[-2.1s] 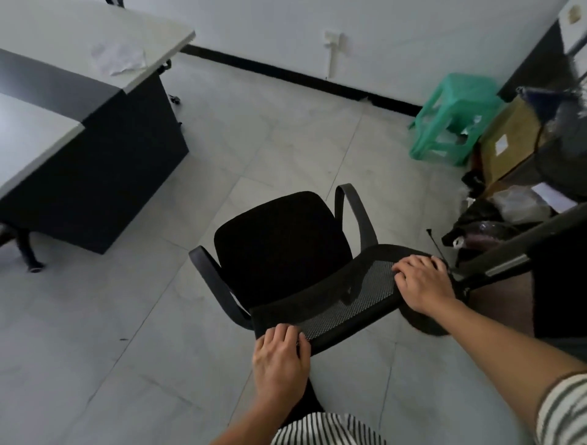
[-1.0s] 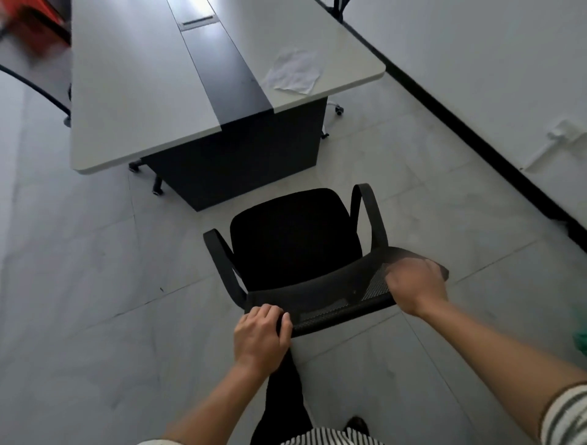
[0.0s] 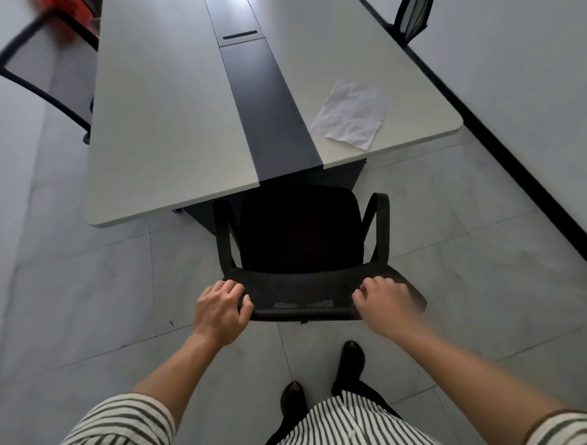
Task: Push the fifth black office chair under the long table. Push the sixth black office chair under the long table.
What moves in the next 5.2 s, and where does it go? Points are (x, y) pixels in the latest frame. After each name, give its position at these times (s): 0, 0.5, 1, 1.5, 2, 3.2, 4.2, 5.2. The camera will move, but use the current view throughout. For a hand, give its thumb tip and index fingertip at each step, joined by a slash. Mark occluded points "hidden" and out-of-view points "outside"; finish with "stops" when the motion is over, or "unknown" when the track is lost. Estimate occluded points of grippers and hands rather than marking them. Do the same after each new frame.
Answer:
black mesh office chair: (305, 261) (307, 244) (309, 243) (307, 242) (319, 225) stops
black mesh office chair: (55, 78) (55, 78) (55, 78) (55, 78) (55, 78) (55, 78) (55, 78) (95, 86)
left hand: (246, 296)/(240, 303) (248, 272)/(240, 279) (280, 278)/(274, 289) (273, 278)/(270, 275) (249, 324)/(253, 314) outside outside outside
right hand: (359, 288)/(364, 290) (353, 260)/(353, 260) (376, 244)/(374, 244) (375, 245)/(374, 245) (339, 267)/(337, 260) (49, 269)/(39, 269) outside (13, 48)/(27, 35)

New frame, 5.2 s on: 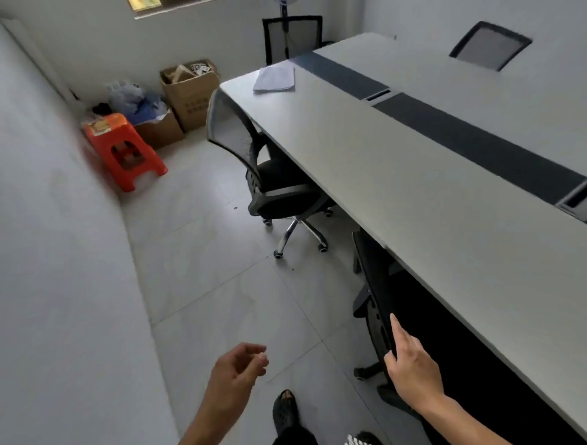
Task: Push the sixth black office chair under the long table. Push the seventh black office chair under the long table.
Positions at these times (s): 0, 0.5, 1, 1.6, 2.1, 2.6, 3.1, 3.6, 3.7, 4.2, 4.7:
black mesh office chair: (394, 317) (431, 363) (455, 385) (440, 374) (411, 317) stops
black mesh office chair: (271, 174) (271, 174) (271, 174) (271, 174) (271, 174) (271, 174) (271, 174) (271, 174) (243, 155) (249, 167) (241, 164)
left hand: (262, 359)/(268, 357) (372, 326)/(374, 304) (420, 328)/(413, 315) (406, 311)/(408, 301) (178, 256)/(180, 257) (99, 229)/(104, 226) (100, 151)/(104, 149) (120, 108)/(123, 106) (125, 98)/(128, 96) (164, 93)/(167, 95) (184, 111)/(182, 117)
right hand: (390, 348)/(396, 312) (451, 396)/(450, 396) (510, 397)/(507, 423) (466, 355)/(462, 355) (281, 269)/(279, 267) (222, 206)/(219, 204) (197, 136)/(193, 134) (200, 110)/(203, 109) (200, 111)/(210, 108) (189, 124)/(202, 134) (202, 135)/(206, 147)

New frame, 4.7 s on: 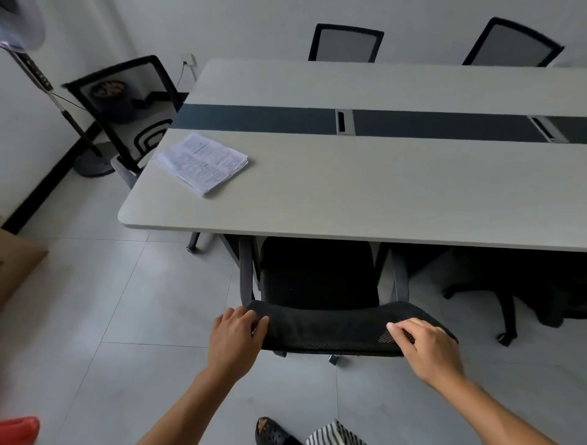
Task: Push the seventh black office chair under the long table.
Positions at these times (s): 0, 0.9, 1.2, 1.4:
black mesh office chair: (326, 298) (329, 276) (326, 278) (321, 278)
left hand: (265, 317)/(257, 329) (277, 236)/(269, 249) (268, 230)/(260, 243) (266, 236)/(262, 242)
right hand: (389, 322)/(396, 332) (381, 237)/(386, 253) (370, 237)/(374, 252) (366, 239)/(367, 249)

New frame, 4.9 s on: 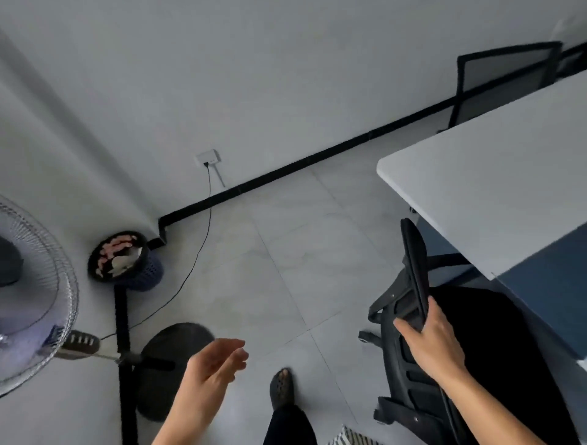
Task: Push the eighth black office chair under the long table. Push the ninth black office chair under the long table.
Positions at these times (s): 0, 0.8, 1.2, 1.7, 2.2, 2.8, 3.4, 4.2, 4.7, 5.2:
black mesh office chair: (445, 339) (437, 387) (443, 409) (472, 372) (479, 362) (491, 223) stops
left hand: (243, 353)/(248, 350) (368, 323)/(366, 316) (383, 378)/(363, 384) (425, 326)/(403, 327) (427, 298)/(410, 303) (285, 259)/(288, 259) (207, 164)/(211, 162) (291, 68)/(294, 67) (341, 21)/(344, 21) (398, 8)/(401, 8)
right hand: (397, 318)/(429, 298) outside/(438, 431) outside outside (556, 444)/outside (398, 267)/(395, 264) (314, 181)/(312, 177) (370, 73)/(369, 70) (397, 46)/(397, 43) (468, 32)/(472, 32)

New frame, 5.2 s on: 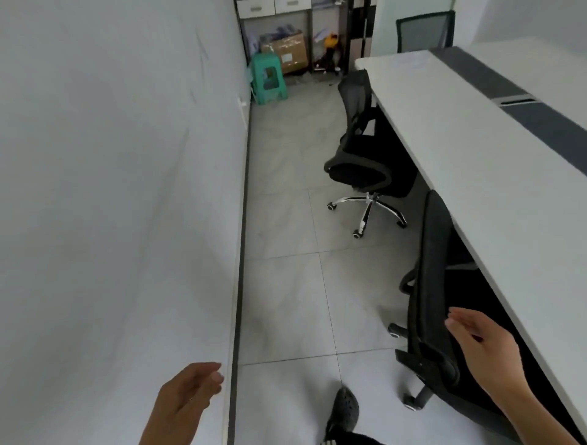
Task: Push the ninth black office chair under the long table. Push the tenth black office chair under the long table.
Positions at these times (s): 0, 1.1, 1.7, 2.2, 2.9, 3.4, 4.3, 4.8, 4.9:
black mesh office chair: (449, 317) (419, 311) (382, 323) (419, 328) (452, 364) (476, 398) (446, 294) stops
left hand: (217, 379)/(223, 372) (315, 221)/(316, 221) (318, 276)/(310, 282) (382, 253)/(369, 257) (454, 253)/(436, 254) (362, 209)/(366, 206) (241, 128)/(245, 128) (258, 88)/(261, 88) (262, 79)/(265, 79)
right hand: (446, 322)/(444, 312) (380, 308)/(390, 295) (363, 351)/(376, 362) (469, 383)/(452, 394) (551, 410)/(533, 410) (447, 257)/(446, 257) (318, 143)/(317, 139) (331, 100)/(329, 97) (332, 86)/(331, 84)

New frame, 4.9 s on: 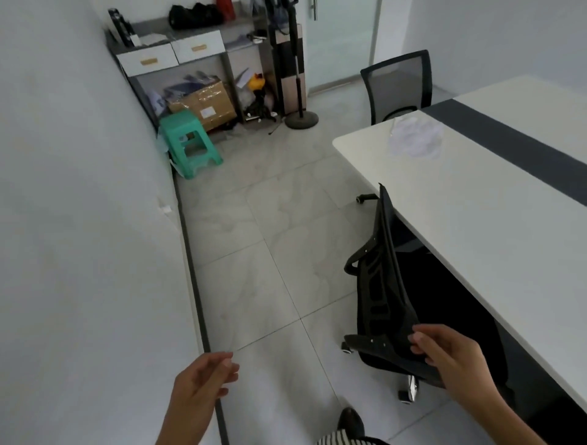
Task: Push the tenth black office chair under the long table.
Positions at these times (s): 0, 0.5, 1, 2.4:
black mesh office chair: (408, 298) (398, 295) (392, 295) (431, 323)
left hand: (227, 362)/(235, 359) (254, 227)/(258, 227) (300, 194)/(301, 193) (413, 235)/(409, 233)
right hand: (417, 338)/(412, 333) (386, 237)/(403, 234) (363, 252)/(371, 252) (533, 300)/(509, 324)

